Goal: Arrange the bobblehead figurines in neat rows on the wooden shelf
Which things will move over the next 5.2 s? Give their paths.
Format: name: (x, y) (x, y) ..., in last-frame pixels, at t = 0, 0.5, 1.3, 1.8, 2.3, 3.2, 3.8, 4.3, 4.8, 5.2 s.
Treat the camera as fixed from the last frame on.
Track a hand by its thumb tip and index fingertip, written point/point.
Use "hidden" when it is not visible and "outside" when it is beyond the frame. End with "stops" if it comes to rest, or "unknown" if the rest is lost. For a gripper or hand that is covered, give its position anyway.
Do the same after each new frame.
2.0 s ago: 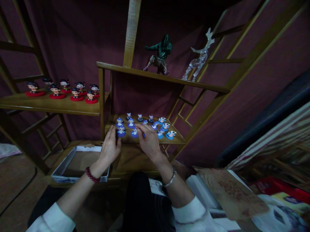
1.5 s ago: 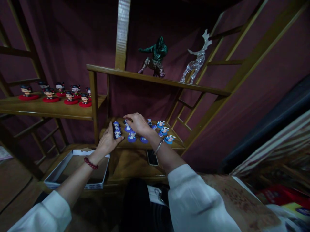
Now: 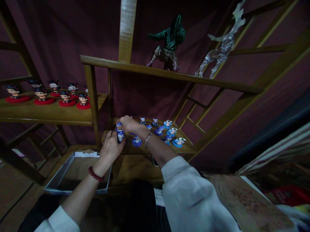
left hand: (123, 138)/(119, 135) (123, 138)/(119, 135) (124, 137)/(118, 132) (124, 136)/(118, 128) stops
right hand: (119, 128)/(116, 125) (119, 129)/(116, 125) (135, 127)/(131, 122) (132, 129)/(130, 124) (131, 121)/(127, 116) (132, 116)/(130, 113) (132, 129)/(129, 125) (131, 129)/(129, 125) (135, 126)/(134, 124) (137, 141)/(132, 135)

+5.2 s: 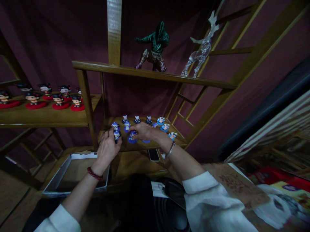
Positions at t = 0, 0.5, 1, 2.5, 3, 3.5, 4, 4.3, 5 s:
left hand: (120, 137)/(113, 128) (119, 137)/(114, 127) (119, 137)/(113, 127) (143, 150)/(146, 139) (144, 148)/(147, 137) (145, 149)/(147, 138) stops
right hand: (133, 139)/(128, 133) (132, 139)/(128, 136) (131, 138)/(128, 136) (151, 143)/(150, 134) (150, 143)/(148, 133) (156, 140)/(153, 131) (147, 125)/(142, 120) (142, 126)/(137, 121) (142, 128)/(137, 124)

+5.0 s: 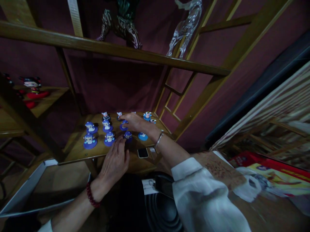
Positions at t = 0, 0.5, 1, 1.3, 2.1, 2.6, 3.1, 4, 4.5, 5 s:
right hand: (124, 125)/(118, 121) (126, 125)/(120, 121) (126, 126)/(121, 125) (127, 126)/(124, 126) (126, 126)/(124, 125) (125, 126)/(123, 126) (122, 123)/(122, 119) (123, 127)/(119, 124) (122, 127)/(120, 125) (121, 115)/(117, 113)

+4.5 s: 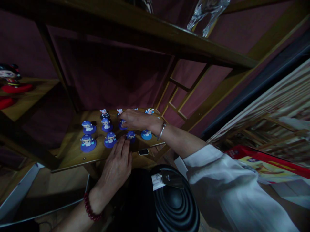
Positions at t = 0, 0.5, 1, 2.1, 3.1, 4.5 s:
left hand: (129, 152)/(131, 139) (128, 154)/(131, 140) (127, 154)/(130, 141) (128, 153)/(130, 141) (131, 152)/(132, 142) (148, 154)/(150, 143)
right hand: (123, 126)/(121, 123) (122, 113)/(116, 110) (124, 113)/(119, 114) (122, 114)/(117, 110) (156, 140)/(153, 127) (152, 144)/(152, 129)

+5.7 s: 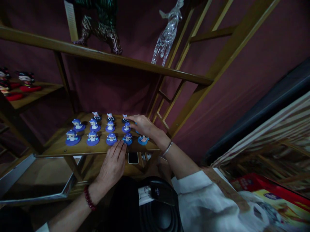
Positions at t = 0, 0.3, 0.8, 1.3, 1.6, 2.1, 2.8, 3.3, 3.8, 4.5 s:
right hand: (130, 126)/(125, 119) (129, 127)/(122, 122) (128, 128)/(123, 126) (127, 128)/(122, 121) (128, 117)/(125, 114) (127, 121)/(124, 116) (126, 119)/(123, 117) (125, 119)/(123, 117) (128, 117)/(124, 115) (128, 128)/(123, 125)

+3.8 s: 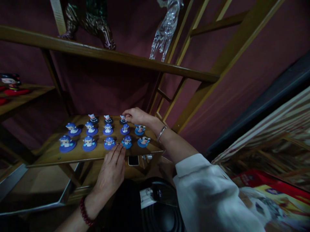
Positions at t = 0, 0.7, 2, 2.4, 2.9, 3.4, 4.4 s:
right hand: (126, 119)/(122, 116) (127, 131)/(122, 128) (132, 127)/(128, 121) (136, 128)/(132, 124) (140, 131)/(137, 129) (140, 145)/(141, 130) (140, 146)/(144, 134)

